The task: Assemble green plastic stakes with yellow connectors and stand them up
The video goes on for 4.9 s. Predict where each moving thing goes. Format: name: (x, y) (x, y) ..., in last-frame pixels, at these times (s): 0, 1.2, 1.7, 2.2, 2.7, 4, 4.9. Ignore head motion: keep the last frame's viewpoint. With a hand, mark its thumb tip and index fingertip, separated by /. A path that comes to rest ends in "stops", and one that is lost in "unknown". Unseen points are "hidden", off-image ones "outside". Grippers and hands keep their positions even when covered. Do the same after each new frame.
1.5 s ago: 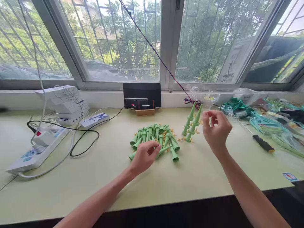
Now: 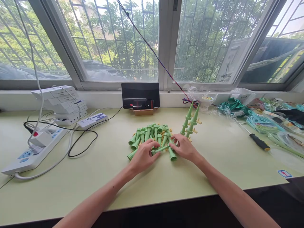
green plastic stake: (161, 149) (160, 154) (160, 147) (160, 142) (163, 149) (164, 144) (156, 135)
left hand: (160, 152)/(159, 150) (160, 159)/(161, 155) (162, 149)/(160, 148) (156, 138)/(159, 141) (159, 142)/(163, 149) (163, 148)/(163, 154) (157, 141)/(156, 145)
right hand: (171, 143)/(171, 141) (167, 155)/(167, 153) (166, 158)/(167, 154) (166, 155)/(167, 152) (172, 139)/(172, 143) (171, 136)/(170, 138) (166, 148)/(166, 147)

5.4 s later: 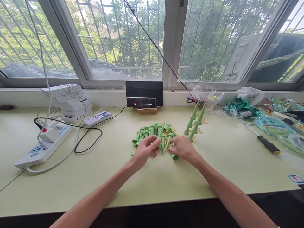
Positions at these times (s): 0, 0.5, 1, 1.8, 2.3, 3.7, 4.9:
right hand: (170, 148)/(169, 146) (171, 148)/(171, 146) (170, 147)/(169, 145) (172, 148)/(173, 147) (171, 148)/(174, 147) (165, 141)/(165, 139) (163, 142)/(164, 145)

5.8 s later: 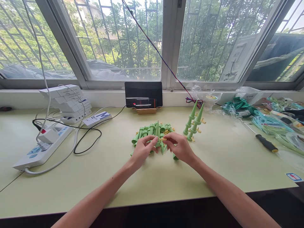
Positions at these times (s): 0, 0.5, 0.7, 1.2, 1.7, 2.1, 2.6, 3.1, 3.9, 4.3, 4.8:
right hand: (164, 141)/(163, 142) (163, 141)/(164, 143) (163, 141)/(164, 143) (164, 140)/(165, 145) (165, 139)/(167, 146) (164, 140)/(165, 144) (165, 140)/(164, 140) (165, 141)/(165, 144) (164, 142)/(165, 146) (165, 141)/(168, 149) (165, 140)/(169, 149)

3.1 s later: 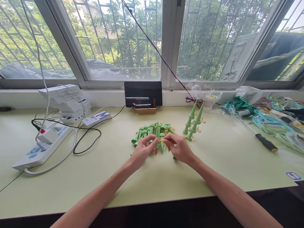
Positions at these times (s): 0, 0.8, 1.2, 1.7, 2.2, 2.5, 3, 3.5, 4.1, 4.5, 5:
right hand: (164, 140)/(165, 144) (163, 142)/(165, 146) (165, 140)/(168, 148) (165, 140)/(169, 149) (164, 142)/(167, 148) (163, 143)/(166, 147) (165, 141)/(169, 150) (164, 140)/(162, 143) (164, 141)/(164, 146) (164, 141)/(170, 149) (165, 141)/(170, 149)

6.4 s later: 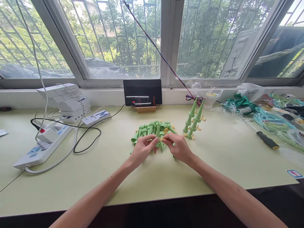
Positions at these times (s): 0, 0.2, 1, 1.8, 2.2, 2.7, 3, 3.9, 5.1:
green plastic stake: (158, 133) (158, 133) (161, 135) (158, 134) (158, 133) (159, 135) (160, 135) (160, 135) (162, 139)
small yellow connector: (161, 139) (162, 140) (164, 140) (161, 140) (162, 138) (164, 139) (165, 140) (164, 140) (166, 145)
left hand: (161, 139)/(160, 143) (161, 140)/(161, 142) (161, 142)/(163, 143) (160, 139)/(160, 144) (160, 138)/(160, 139) (161, 143)/(164, 139) (160, 144)/(164, 141) (163, 143)/(163, 147) (164, 148)/(163, 147)
right hand: (163, 140)/(164, 143) (164, 140)/(165, 145) (164, 140)/(168, 149) (163, 140)/(163, 143) (164, 139)/(162, 140) (166, 138)/(165, 142) (166, 138)/(168, 145) (165, 138)/(168, 145) (170, 131)/(171, 142)

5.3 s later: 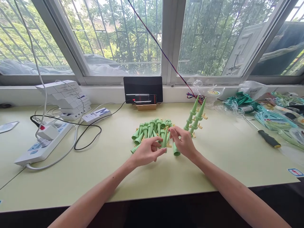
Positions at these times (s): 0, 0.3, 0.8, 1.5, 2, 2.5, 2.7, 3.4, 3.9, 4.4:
green plastic stake: (165, 139) (165, 148) stops
small yellow connector: (169, 146) (167, 154) (169, 156) stops
left hand: (166, 149)/(165, 144) (165, 151)/(166, 147) (168, 151)/(166, 152) (159, 140)/(160, 141) (157, 143)/(157, 142) (156, 145)/(156, 146) (155, 145)/(156, 145) (155, 145)/(156, 146) (156, 141)/(156, 145) (155, 138)/(156, 141)
right hand: (171, 129)/(169, 135) (173, 127)/(171, 131) (173, 127)/(176, 136) (173, 128)/(175, 135) (171, 132)/(170, 134) (171, 133)/(170, 135) stops

